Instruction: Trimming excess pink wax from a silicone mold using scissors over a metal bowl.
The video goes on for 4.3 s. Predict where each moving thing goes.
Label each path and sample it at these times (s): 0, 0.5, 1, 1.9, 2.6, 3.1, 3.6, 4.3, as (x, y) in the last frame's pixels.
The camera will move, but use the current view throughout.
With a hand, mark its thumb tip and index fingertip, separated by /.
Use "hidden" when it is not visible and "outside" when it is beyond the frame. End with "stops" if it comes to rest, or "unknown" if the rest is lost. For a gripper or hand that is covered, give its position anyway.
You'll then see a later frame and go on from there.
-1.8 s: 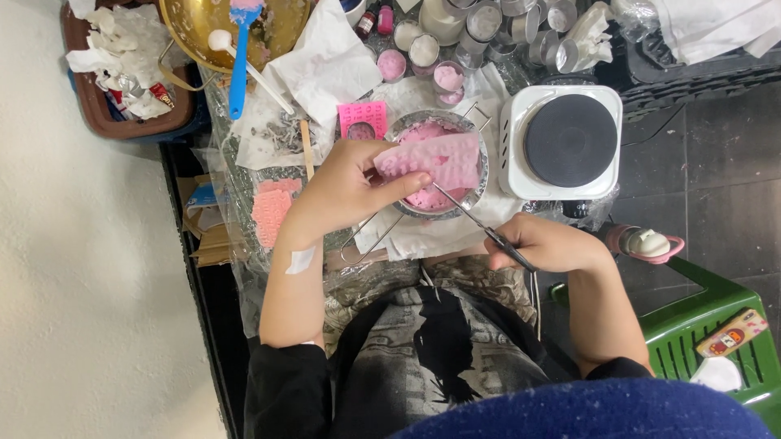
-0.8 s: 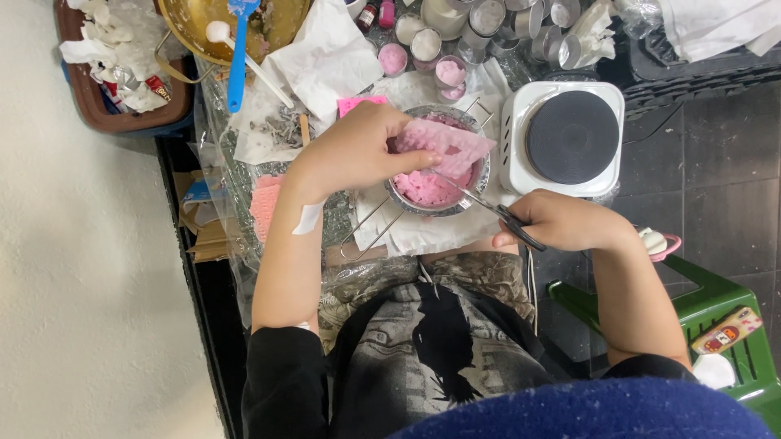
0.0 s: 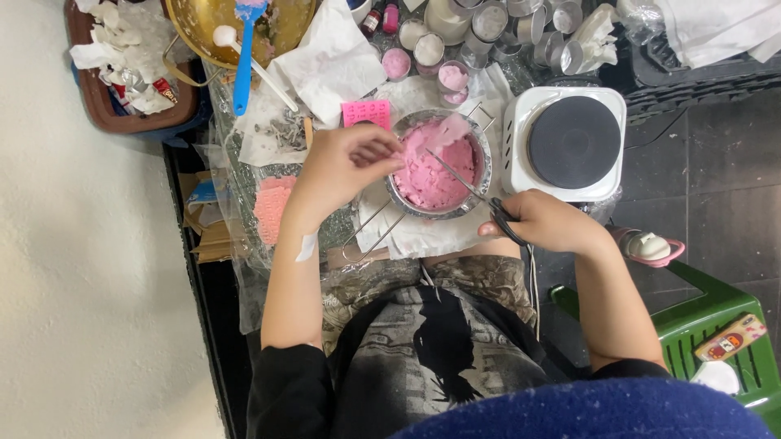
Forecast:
pale pink textured wax sheet: (442, 134) (446, 147) (407, 128) (406, 137) (415, 146) (432, 144) (439, 156) (438, 161)
black-handled scissors: (486, 201) (480, 210) (492, 215) (477, 220) (480, 213) (458, 219) (461, 212) (464, 204)
left hand: (401, 165)/(400, 148) (396, 165)/(399, 136) (406, 154)/(394, 130) (408, 159)/(405, 138) (416, 169)/(403, 151) (433, 169)/(428, 151) (445, 180)/(439, 157) (450, 182)/(441, 159)
right hand: (483, 234)/(514, 236) (476, 240)/(514, 243) (490, 253)/(513, 248) (471, 256)/(488, 253) (471, 255)/(488, 247) (440, 257)/(461, 247) (440, 250)/(459, 243) (440, 238)/(458, 234)

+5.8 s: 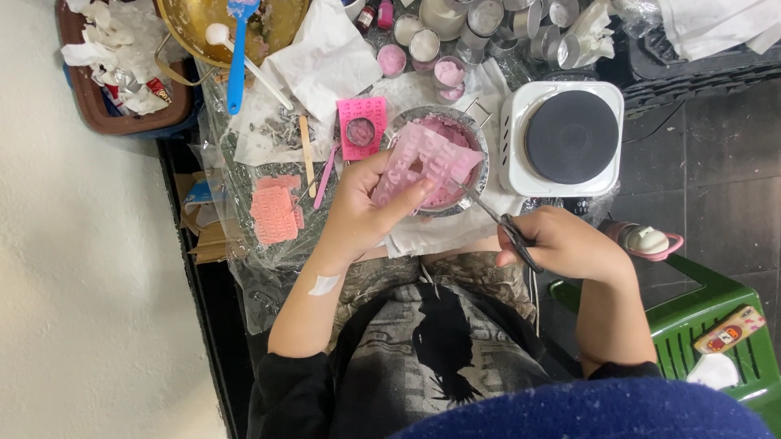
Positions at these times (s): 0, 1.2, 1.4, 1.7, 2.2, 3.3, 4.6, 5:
pale pink textured wax sheet: (421, 163) (399, 151) (399, 156) (399, 160) (407, 176) (416, 188) (436, 203) (441, 210)
black-handled scissors: (497, 218) (491, 208) (488, 209) (488, 208) (476, 215) (464, 220) (464, 247) (463, 260)
left hand: (427, 188)/(430, 165) (415, 169)/(407, 134) (415, 172)/(403, 140) (417, 172)/(407, 146) (419, 175)/(409, 158) (421, 176)/(424, 162) (441, 193)/(437, 190) (444, 197)/(440, 193)
right hand: (497, 263)/(516, 252) (487, 248)/(526, 234) (483, 246)/(525, 235) (479, 244)/(521, 236) (468, 255)/(482, 246) (449, 259)/(467, 253) (450, 265)/(438, 251) (435, 261)/(434, 242)

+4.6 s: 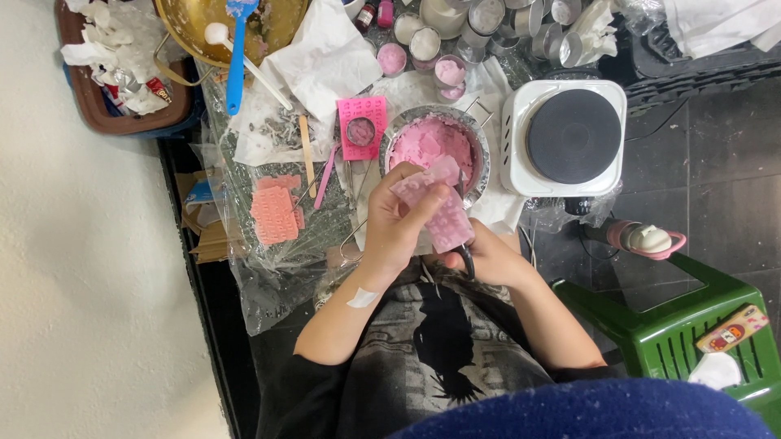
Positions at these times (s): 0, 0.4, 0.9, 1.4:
pale pink textured wax sheet: (437, 204) (441, 210) (426, 211) (414, 208)
black-handled scissors: (465, 248) (464, 260) (457, 227) (462, 229)
right hand: (451, 266)/(439, 252) (437, 262)/(435, 243) (440, 265)/(441, 260) (455, 270)/(467, 269)

